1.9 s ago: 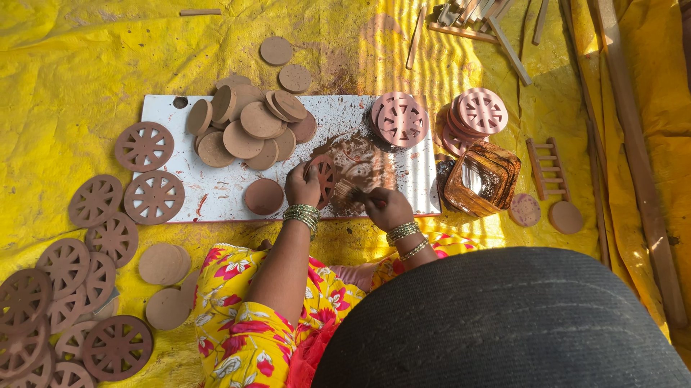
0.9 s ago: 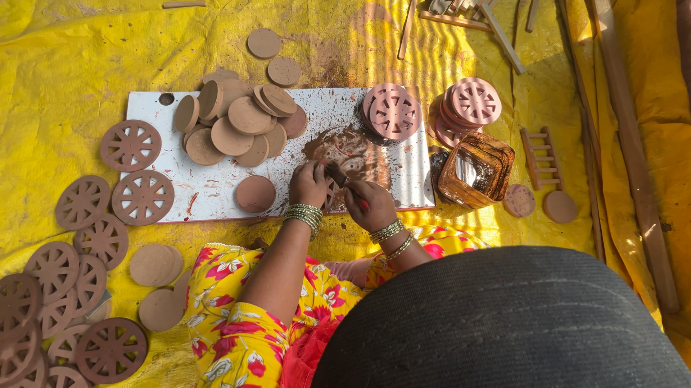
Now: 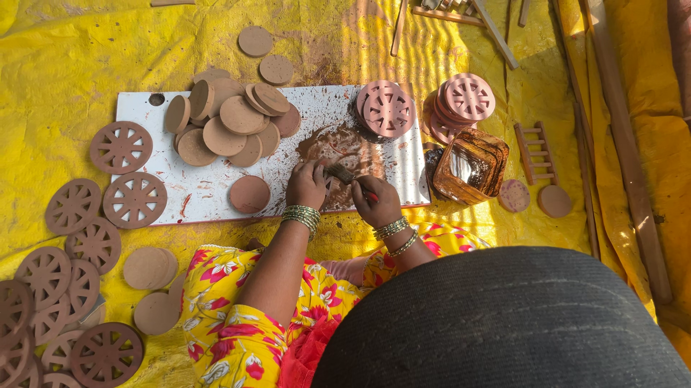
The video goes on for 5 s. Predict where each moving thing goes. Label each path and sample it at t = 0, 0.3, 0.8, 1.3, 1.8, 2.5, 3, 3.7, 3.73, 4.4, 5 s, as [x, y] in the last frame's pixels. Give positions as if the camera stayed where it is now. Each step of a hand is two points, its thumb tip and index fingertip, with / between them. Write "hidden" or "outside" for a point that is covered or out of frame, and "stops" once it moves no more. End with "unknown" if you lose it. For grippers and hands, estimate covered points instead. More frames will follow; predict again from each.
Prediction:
brown spoked toy wheel: [327, 185] [327, 186] [323, 185] [321, 185] [321, 183] [322, 181] [316, 176] [321, 179] [323, 179] [309, 181] [311, 180]
red-handled paintbrush: [354, 183] [350, 183] [346, 186] [347, 187] [343, 185] [344, 194] [346, 196] [369, 183] [369, 181] [339, 200] [338, 200]
left hand: [320, 167]/[323, 164] [317, 165]/[318, 161] [312, 163]/[310, 160] [315, 168]/[312, 161] [313, 167]/[310, 161] [316, 166]/[314, 159] [310, 159]/[306, 151] [308, 161]/[307, 155] [307, 161]/[301, 153] [294, 153]/[300, 149] [299, 154]/[298, 149]
right hand: [353, 182]/[355, 183] [348, 185]/[351, 184] [348, 195]/[348, 189] [349, 199]/[348, 193] [347, 199]/[346, 184] [343, 200]/[344, 195] [348, 199]/[347, 194] [368, 192]/[367, 185] [367, 190]/[367, 183] [347, 208]/[342, 198] [338, 209]/[335, 200]

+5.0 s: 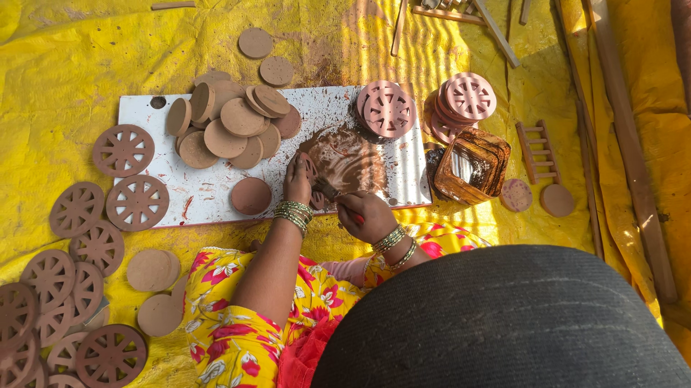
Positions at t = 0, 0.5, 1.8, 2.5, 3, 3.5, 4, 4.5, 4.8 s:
red-handled paintbrush: [339, 200] [346, 199] [347, 188] [352, 188] [348, 188] [345, 189] [342, 183] stops
left hand: [300, 155]/[299, 149] [300, 156]/[301, 149] [308, 160]/[313, 147] [307, 157]/[309, 148] [311, 162]/[313, 153] stops
right hand: [339, 210]/[336, 201] [345, 206]/[343, 198] [353, 190]/[349, 190] [357, 186]/[354, 191] [354, 186]/[348, 186] [351, 185]/[346, 189] [341, 194]/[340, 182] [339, 195]/[338, 181] [339, 200]/[338, 189]

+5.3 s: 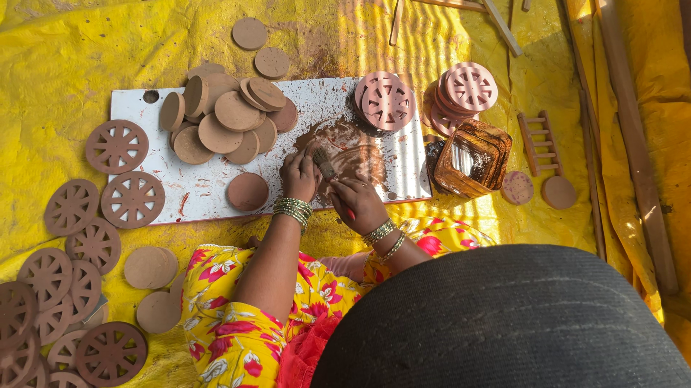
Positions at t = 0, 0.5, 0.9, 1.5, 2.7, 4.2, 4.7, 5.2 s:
brown spoked toy wheel: [313, 167] [312, 167] [289, 153] [306, 165] [315, 172] [320, 176] stops
red-handled paintbrush: [334, 182] [348, 177] [357, 166] [375, 175] [345, 179] [346, 176] [346, 178] [342, 183]
left hand: [308, 153]/[307, 149] [304, 152]/[302, 150] [271, 146]/[268, 136] [287, 148]/[286, 141] [306, 154]/[305, 148] [309, 156]/[314, 152] [314, 157]/[316, 150] [315, 157]/[317, 149]
right hand: [332, 196]/[330, 182] [346, 185]/[344, 175] [354, 173]/[352, 163] [369, 181]/[370, 178] [346, 186]/[344, 178] [347, 181]/[345, 176] [348, 184]/[344, 177] [344, 189]/[341, 182]

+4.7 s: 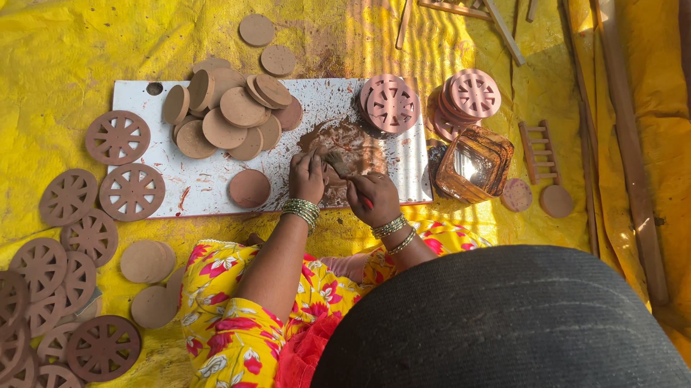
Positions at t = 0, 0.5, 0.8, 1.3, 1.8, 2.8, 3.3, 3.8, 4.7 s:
red-handled paintbrush: [348, 179] [343, 183] [350, 184] [353, 183] [352, 188] [353, 188] [354, 192] [354, 187] [350, 180]
right hand: [349, 185]/[345, 177] [346, 190]/[343, 182] [352, 193]/[348, 184] [357, 193]/[353, 180] [353, 196]/[353, 187] [357, 199]/[352, 188] [354, 199]/[352, 190] [352, 198]/[351, 189] [350, 183]/[351, 176]

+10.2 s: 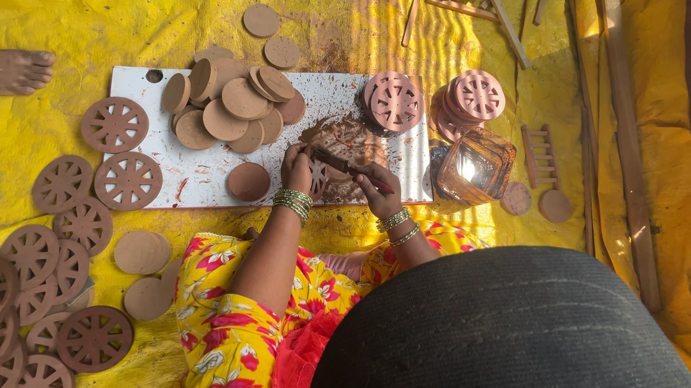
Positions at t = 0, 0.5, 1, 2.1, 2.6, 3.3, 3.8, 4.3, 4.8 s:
left hand: [303, 151]/[313, 146] [303, 151]/[311, 143] [312, 149]/[313, 155] [300, 142]/[304, 147] [299, 142]/[304, 144] [299, 141]/[302, 141] [301, 143]/[304, 144] [306, 145]/[311, 143] [294, 145]/[300, 139]
right hand: [356, 177]/[357, 173] [355, 178]/[355, 176] [350, 184]/[350, 179] [358, 168]/[353, 164] [357, 165]/[353, 163] [356, 163]/[347, 164] [366, 160]/[360, 160] stops

